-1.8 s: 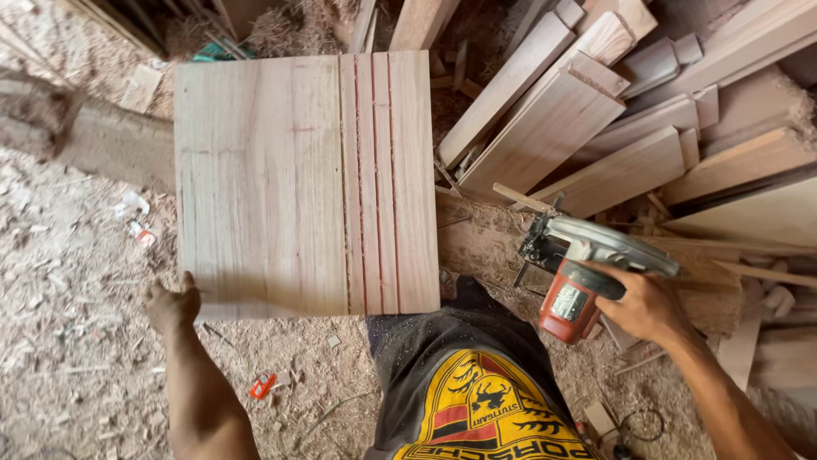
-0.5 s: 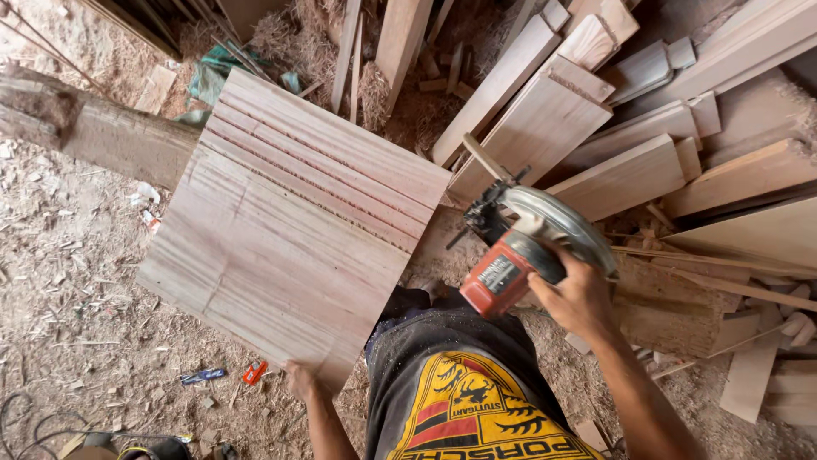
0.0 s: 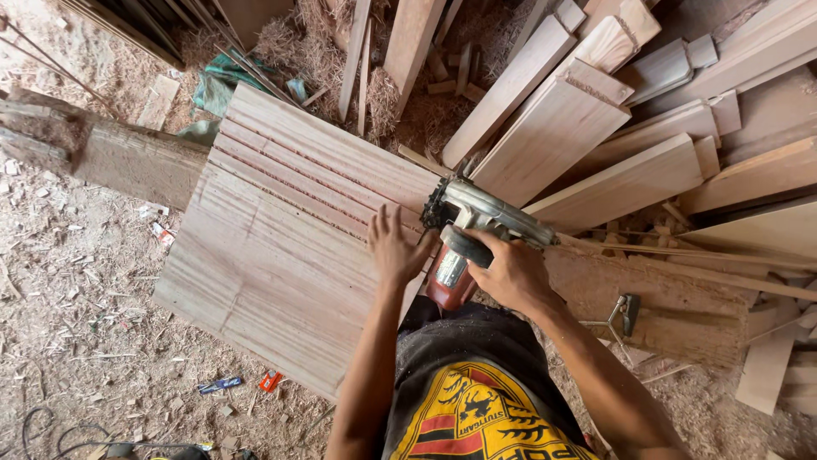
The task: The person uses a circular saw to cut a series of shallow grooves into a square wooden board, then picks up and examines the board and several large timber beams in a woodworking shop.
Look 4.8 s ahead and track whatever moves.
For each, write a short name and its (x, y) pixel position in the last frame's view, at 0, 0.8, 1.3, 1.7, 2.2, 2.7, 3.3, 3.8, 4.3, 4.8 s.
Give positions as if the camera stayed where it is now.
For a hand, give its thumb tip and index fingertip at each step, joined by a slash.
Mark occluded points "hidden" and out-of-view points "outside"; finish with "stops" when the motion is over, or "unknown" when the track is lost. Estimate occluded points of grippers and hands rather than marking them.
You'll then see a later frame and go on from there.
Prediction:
red and silver circular saw: (475, 234) (462, 227) (434, 218) (407, 202) (375, 178) (364, 181) (290, 150) (229, 116) (178, 93) (288, 136)
left hand: (431, 231)/(395, 206) (425, 216)/(391, 199) (402, 207)/(374, 197) (377, 194)/(335, 175) (339, 175)/(325, 171) (331, 233)/(297, 222) (318, 229)/(293, 227) (319, 225)/(291, 220) (317, 225)/(290, 221) (314, 240)/(289, 232)
right hand: (467, 259)/(466, 231) (439, 257)/(455, 250) (423, 245)/(426, 234) (396, 224)/(398, 210) (346, 194)/(357, 178) (348, 206)/(355, 194) (274, 170)/(280, 160) (211, 129)/(218, 125) (162, 112)/(160, 101) (299, 161)/(293, 141)

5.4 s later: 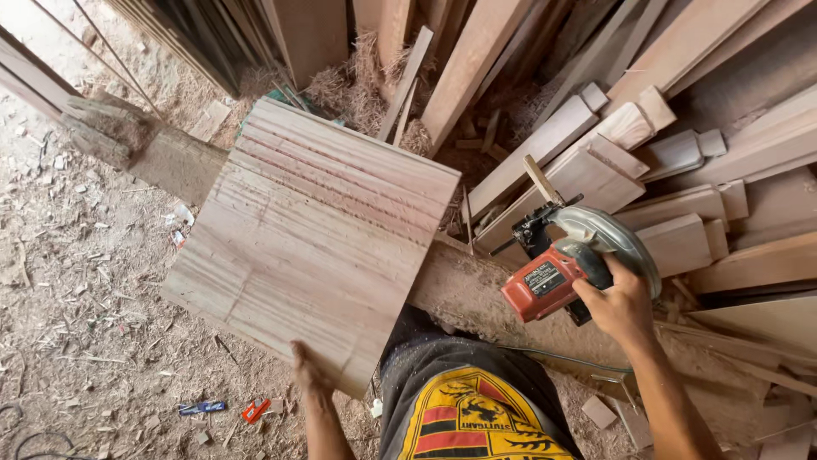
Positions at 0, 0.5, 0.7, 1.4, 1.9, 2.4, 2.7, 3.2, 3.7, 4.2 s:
square grooved wooden board: (313, 240) (349, 231) (349, 221) (345, 241) (330, 236) (330, 247) stops
red and silver circular saw: (581, 259) (591, 264) (584, 262) (554, 282) (524, 294) (499, 285) (493, 282) (476, 259) (446, 223) (424, 201)
left hand: (308, 351)/(320, 353) (407, 327)/(427, 335) (287, 311)/(287, 313) (291, 375)/(298, 396) (310, 376)/(298, 387) (468, 265)/(435, 234) (459, 261)/(434, 238) (442, 239)/(404, 210) (413, 213)/(397, 208) (397, 192)/(352, 174)
right hand: (579, 280)/(586, 257) (589, 285)/(596, 263) (581, 284)/(591, 262) (551, 302)/(557, 281) (519, 317)/(524, 295) (490, 314)/(493, 292) (486, 312)/(490, 299) (466, 285)/(471, 276) (428, 242)/(434, 233) (405, 214)/(413, 207)

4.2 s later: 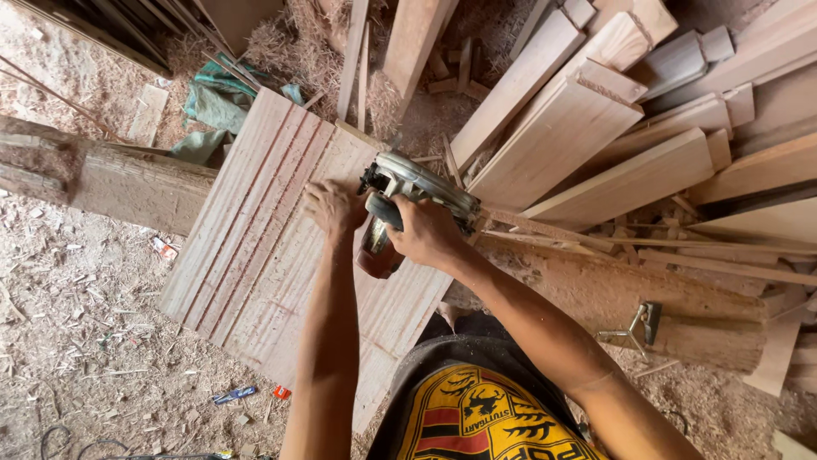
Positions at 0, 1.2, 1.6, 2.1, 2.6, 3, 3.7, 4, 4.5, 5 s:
square grooved wooden board: (319, 258) (319, 258) (319, 258) (319, 258) (319, 258) (319, 258) (331, 247) (335, 224) (358, 221) (359, 209)
red and silver circular saw: (408, 204) (353, 186) (299, 151) (231, 115) (190, 105) (483, 206) (615, 282) (620, 272) (625, 278) (623, 281)
left hand: (374, 187)/(318, 177) (344, 250)/(301, 236) (330, 243)/(301, 236) (328, 239)/(299, 232) (324, 244)/(302, 233) (339, 251)/(313, 232) (293, 354)/(304, 353) (352, 325)/(371, 333) (366, 318)/(374, 319) (278, 334)/(299, 353)
right hand: (390, 224)/(398, 213) (335, 208)/(343, 195) (279, 169)/(288, 163) (203, 123)/(212, 118) (209, 126)/(186, 106) (489, 231)/(490, 200) (604, 320)/(601, 290) (604, 321)/(601, 287) (604, 332)/(600, 298) (604, 333)/(602, 299)

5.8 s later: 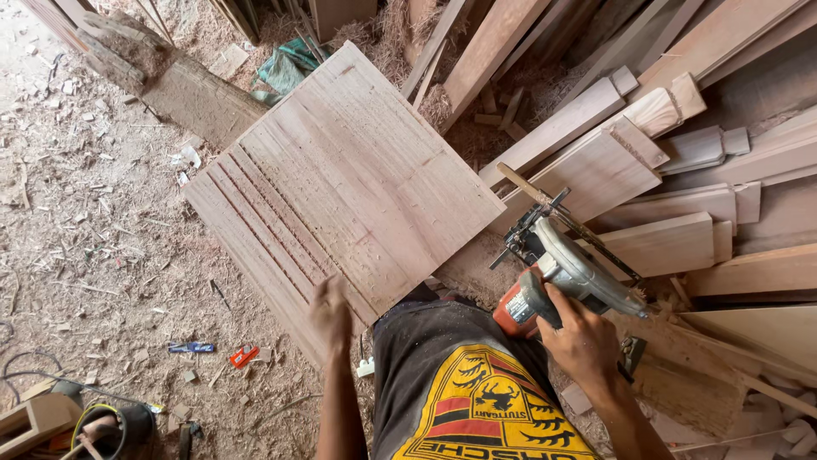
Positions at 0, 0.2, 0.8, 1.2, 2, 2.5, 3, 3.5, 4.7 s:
red and silver circular saw: (562, 271) (557, 268) (552, 277) (538, 268) (479, 237) (459, 213) (451, 207) (439, 197) (419, 180)
left hand: (343, 276)/(341, 274) (455, 412)/(471, 403) (459, 443)/(508, 458) (429, 232)/(420, 224) (451, 226)/(417, 195) (433, 206)/(417, 202) (426, 200)/(379, 167) (412, 188)/(391, 188) (346, 205)/(319, 201)
right hand: (545, 314)/(550, 284) (539, 313)/(547, 283) (538, 314)/(545, 284) (532, 294)/(540, 270) (474, 257)/(482, 243) (448, 231)/(456, 220) (438, 222)/(446, 214) (427, 215)/(435, 209) (409, 200)/(415, 195)

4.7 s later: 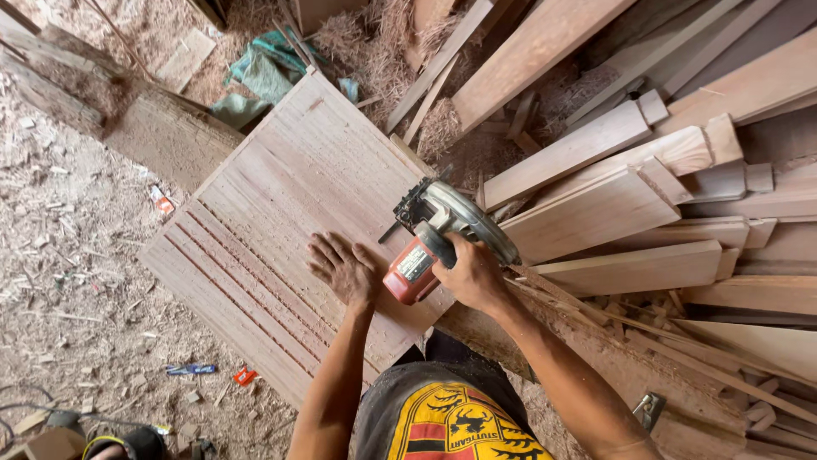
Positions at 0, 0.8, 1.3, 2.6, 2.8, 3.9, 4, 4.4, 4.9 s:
red and silver circular saw: (447, 236) (335, 119) (264, 63) (534, 300) (524, 290) (356, 143) (339, 129) (280, 87) (363, 145)
left hand: (356, 243)/(323, 235) (361, 243)/(329, 231) (359, 242)/(326, 231) (369, 242)/(338, 231) (370, 244)/(339, 233) (362, 258)/(332, 244) (361, 259)/(332, 244) (372, 263)/(330, 249) (356, 261)/(327, 246)
right hand: (436, 260)/(442, 253) (324, 144)/(327, 138) (249, 70)/(250, 56) (521, 333)/(525, 304) (509, 325)/(514, 301) (314, 169)/(322, 145) (293, 154)/(303, 135) (228, 107)/(233, 93) (354, 183)/(351, 155)

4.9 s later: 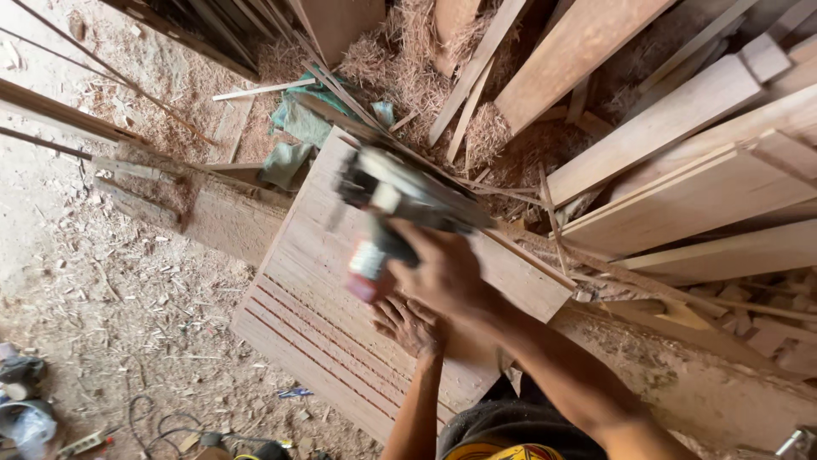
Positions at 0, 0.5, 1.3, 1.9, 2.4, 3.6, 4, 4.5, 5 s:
square grooved wooden board: (396, 294) (403, 280) (462, 281) (448, 271) (409, 271) (445, 316) stops
red and silver circular saw: (398, 211) (739, 357) outside (775, 417) (721, 418) (646, 372) (625, 348) (588, 314) (560, 293)
left hand: (416, 301)/(386, 290) (349, 359)/(322, 395) (533, 386)/(540, 385) (362, 381)/(382, 392) (364, 406)/(389, 424) (579, 327)/(526, 285) (560, 303)/(530, 283) (510, 265)/(497, 251) (465, 269)/(442, 256)
right hand: (397, 252)/(388, 225) (739, 382)/(746, 353) outside (784, 448)/(789, 410) (714, 450)/(718, 421) (633, 411)/(640, 398) (610, 381)/(613, 367) (568, 339)/(571, 331) (529, 315)/(538, 295)

